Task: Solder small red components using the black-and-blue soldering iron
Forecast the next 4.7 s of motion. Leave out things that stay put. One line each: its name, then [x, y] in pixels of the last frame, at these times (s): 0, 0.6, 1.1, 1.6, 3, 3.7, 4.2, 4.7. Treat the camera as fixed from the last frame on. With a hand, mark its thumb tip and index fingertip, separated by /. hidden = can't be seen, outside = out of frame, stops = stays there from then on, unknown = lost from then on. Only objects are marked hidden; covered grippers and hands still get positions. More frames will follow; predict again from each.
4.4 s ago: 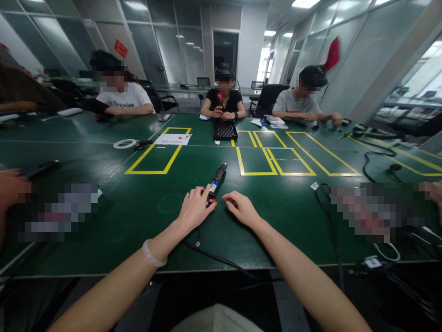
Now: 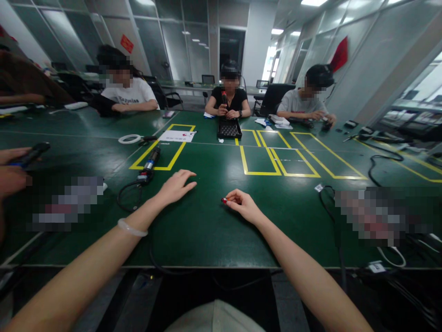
black-and-blue soldering iron: [150, 165] [155, 167] [203, 181] [221, 186] [162, 168] [141, 162] stops
left hand: [194, 183]/[194, 176] [161, 182]/[152, 171] [205, 201]/[202, 184] [223, 208]/[221, 190] [160, 184]/[156, 172] [144, 177]/[134, 173] [189, 175]/[190, 177] [224, 198]/[228, 191]

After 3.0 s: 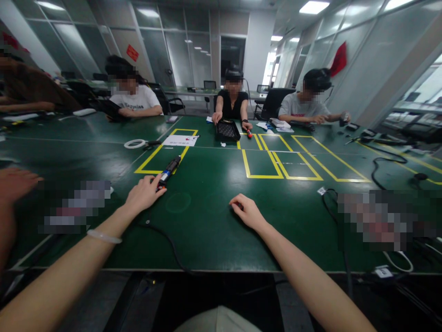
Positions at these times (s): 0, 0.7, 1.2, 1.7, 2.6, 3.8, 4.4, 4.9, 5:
black-and-blue soldering iron: [168, 172] [148, 167] [149, 169] [149, 169] [149, 169] [149, 169] [174, 175] [192, 179] [204, 182]
left hand: [165, 188]/[161, 176] [150, 181]/[140, 177] [193, 179]/[195, 180] [228, 201]/[231, 194] [229, 206]/[229, 203] [215, 195]/[217, 189] unknown
right hand: [233, 205]/[230, 207] [233, 206]/[230, 207] [233, 206]/[230, 206] [229, 213]/[226, 207] [229, 206]/[230, 201] stops

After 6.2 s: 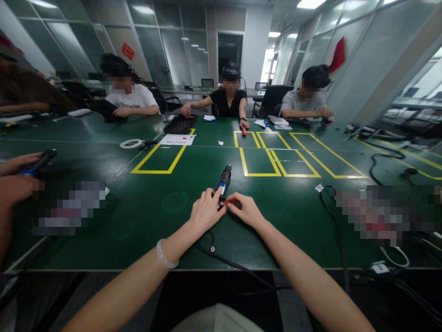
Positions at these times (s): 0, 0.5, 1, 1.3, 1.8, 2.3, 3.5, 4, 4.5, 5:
black-and-blue soldering iron: [223, 186] [201, 178] [160, 166] stops
left hand: [225, 206]/[223, 189] [198, 197]/[197, 182] [161, 180]/[157, 169] [159, 179]/[154, 173] [179, 174]/[179, 175] [222, 199]/[226, 194] [222, 205]/[222, 202] [222, 203]/[223, 205] [204, 185]/[205, 182] [161, 182]/[154, 174]

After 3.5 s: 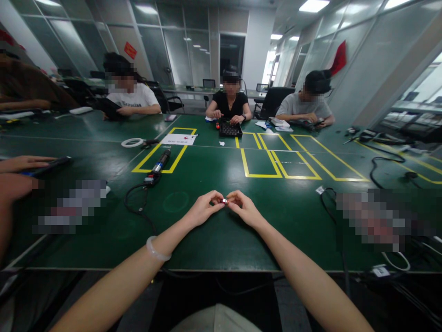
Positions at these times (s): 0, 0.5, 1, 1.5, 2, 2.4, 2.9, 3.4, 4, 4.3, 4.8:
black-and-blue soldering iron: [158, 168] [158, 168] [158, 168] [159, 167] [183, 175] [222, 186] [227, 188] [227, 185] [201, 177] [174, 169] [156, 165]
left hand: [224, 205]/[224, 202] [224, 203]/[224, 205] [206, 186]/[208, 182] [162, 182]/[156, 174] [189, 193]/[182, 180] [223, 208]/[220, 191] [229, 208]/[225, 190] [228, 204]/[222, 191] [200, 194]/[195, 180] [175, 183]/[168, 173] [158, 179]/[152, 168]

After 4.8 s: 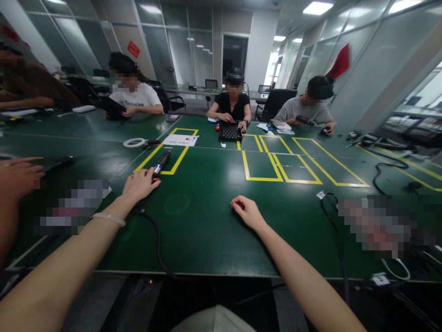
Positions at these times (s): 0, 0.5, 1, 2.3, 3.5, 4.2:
left hand: [160, 181]/[154, 170] [159, 182]/[155, 177] [156, 177]/[150, 177] [229, 207]/[233, 199] [222, 200]/[223, 198] [168, 188]/[161, 177]

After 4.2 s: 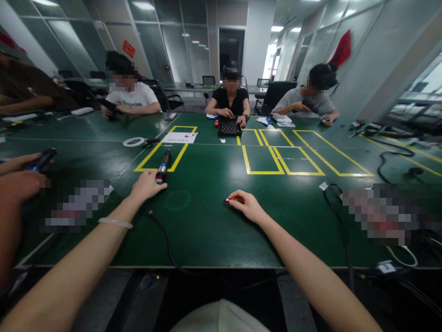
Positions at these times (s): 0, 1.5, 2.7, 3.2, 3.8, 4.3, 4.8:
black-and-blue soldering iron: [163, 168] [228, 182] [167, 168] [149, 164] stops
left hand: [167, 184]/[159, 173] [232, 201]/[225, 188] [168, 182]/[162, 171] [154, 176]/[144, 172] [191, 174]/[194, 175] [226, 199]/[231, 193] [227, 205]/[228, 201]

